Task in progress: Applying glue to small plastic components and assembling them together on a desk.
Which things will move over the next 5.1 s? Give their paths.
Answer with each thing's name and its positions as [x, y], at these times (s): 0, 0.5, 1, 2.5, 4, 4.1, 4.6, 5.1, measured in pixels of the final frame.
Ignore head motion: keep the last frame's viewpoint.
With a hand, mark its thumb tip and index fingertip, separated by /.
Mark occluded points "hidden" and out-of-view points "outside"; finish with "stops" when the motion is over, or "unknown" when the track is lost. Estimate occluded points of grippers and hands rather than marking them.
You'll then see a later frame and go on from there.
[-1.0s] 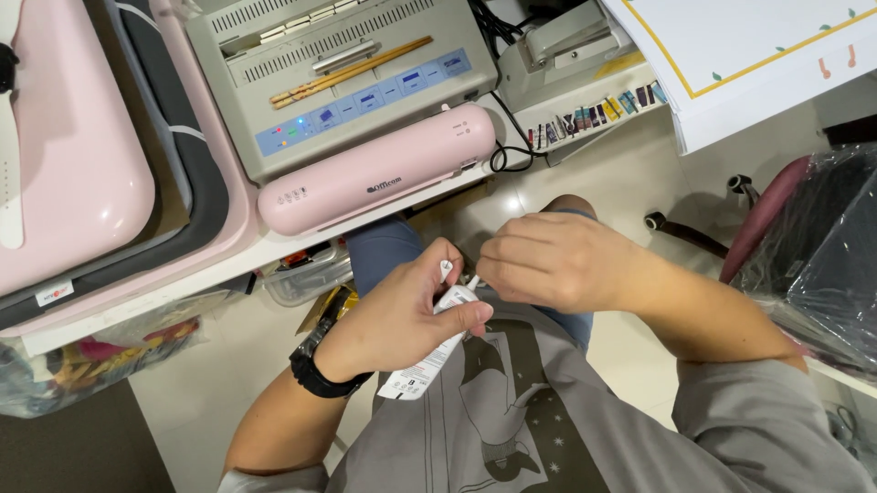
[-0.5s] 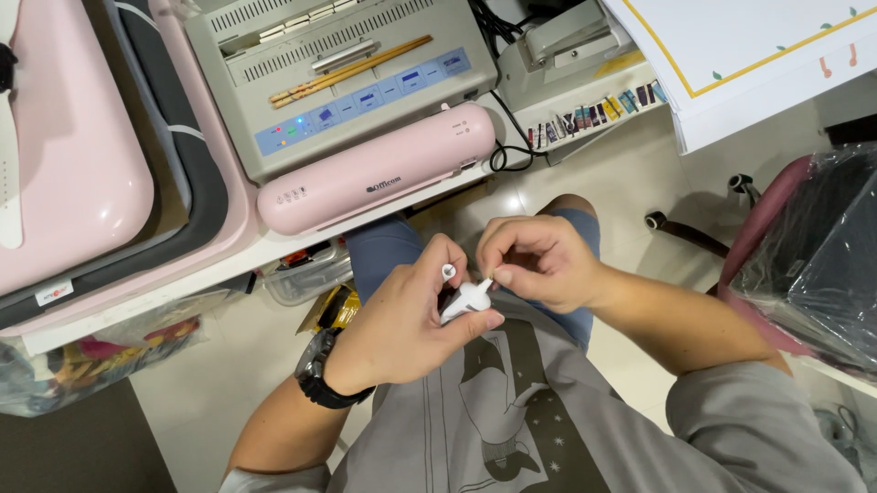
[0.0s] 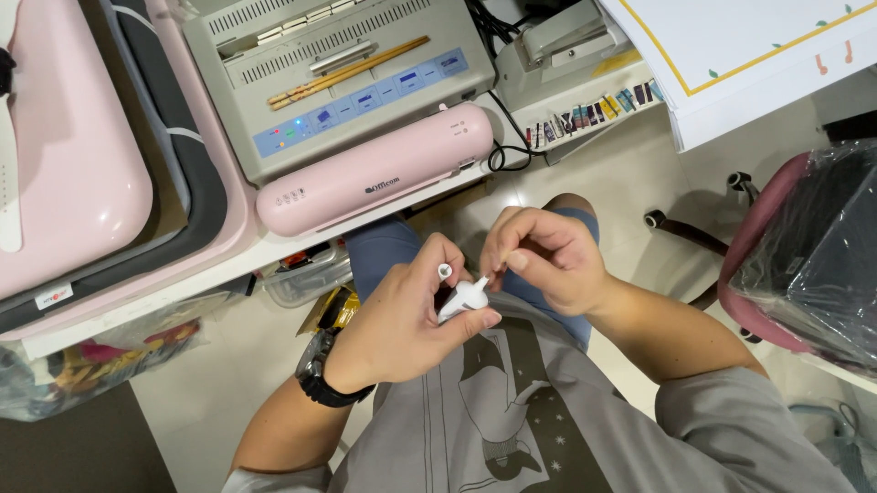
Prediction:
white glue tube: [459, 304] [455, 307] [442, 316] [452, 306] [459, 319] [459, 320] [463, 323] [465, 332]
small white glue cap: [444, 271] [439, 274] [443, 270] [446, 263] [437, 283] [437, 287] [445, 309] [456, 318]
left hand: [495, 317]/[453, 282] [492, 324]/[447, 287] [490, 321]/[448, 289] [495, 318]/[451, 283] [497, 339]/[445, 301] [498, 341]/[445, 301] [498, 341]/[451, 309] [498, 355]/[456, 313]
right hand: [512, 255]/[505, 260] [499, 277]/[495, 267] [503, 286]/[485, 275] [498, 269]/[492, 266] [516, 267]/[504, 271] [536, 266]/[508, 276] [509, 321]/[508, 300] [532, 323]/[504, 315]

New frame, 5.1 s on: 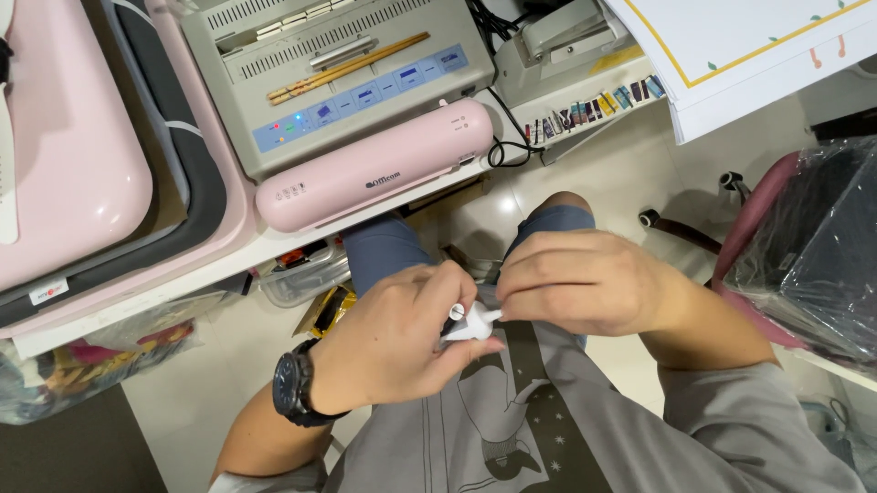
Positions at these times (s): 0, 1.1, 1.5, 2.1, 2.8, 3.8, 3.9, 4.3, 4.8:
white glue tube: [466, 326] [452, 347] [450, 347] [431, 369] [432, 357] [456, 351] [455, 352] [467, 323] [468, 314]
small white glue cap: [456, 312] [462, 301] [468, 299] [476, 297] [474, 283] [471, 284] [469, 284] [457, 278] [459, 279]
left hand: [498, 348]/[456, 308] [492, 382]/[464, 320] [488, 382]/[469, 323] [484, 372]/[473, 329] [483, 341]/[479, 315] [487, 363]/[482, 308] [488, 365]/[481, 310] [506, 364]/[470, 310] [502, 332]/[464, 296]
right hand: [533, 314]/[505, 308] [522, 327]/[504, 328] [528, 329]/[505, 330] [554, 334]/[512, 334] [511, 309]/[505, 316] [519, 296]/[513, 301] [524, 300]/[513, 303] [508, 298]/[501, 296] [511, 282]/[500, 287]

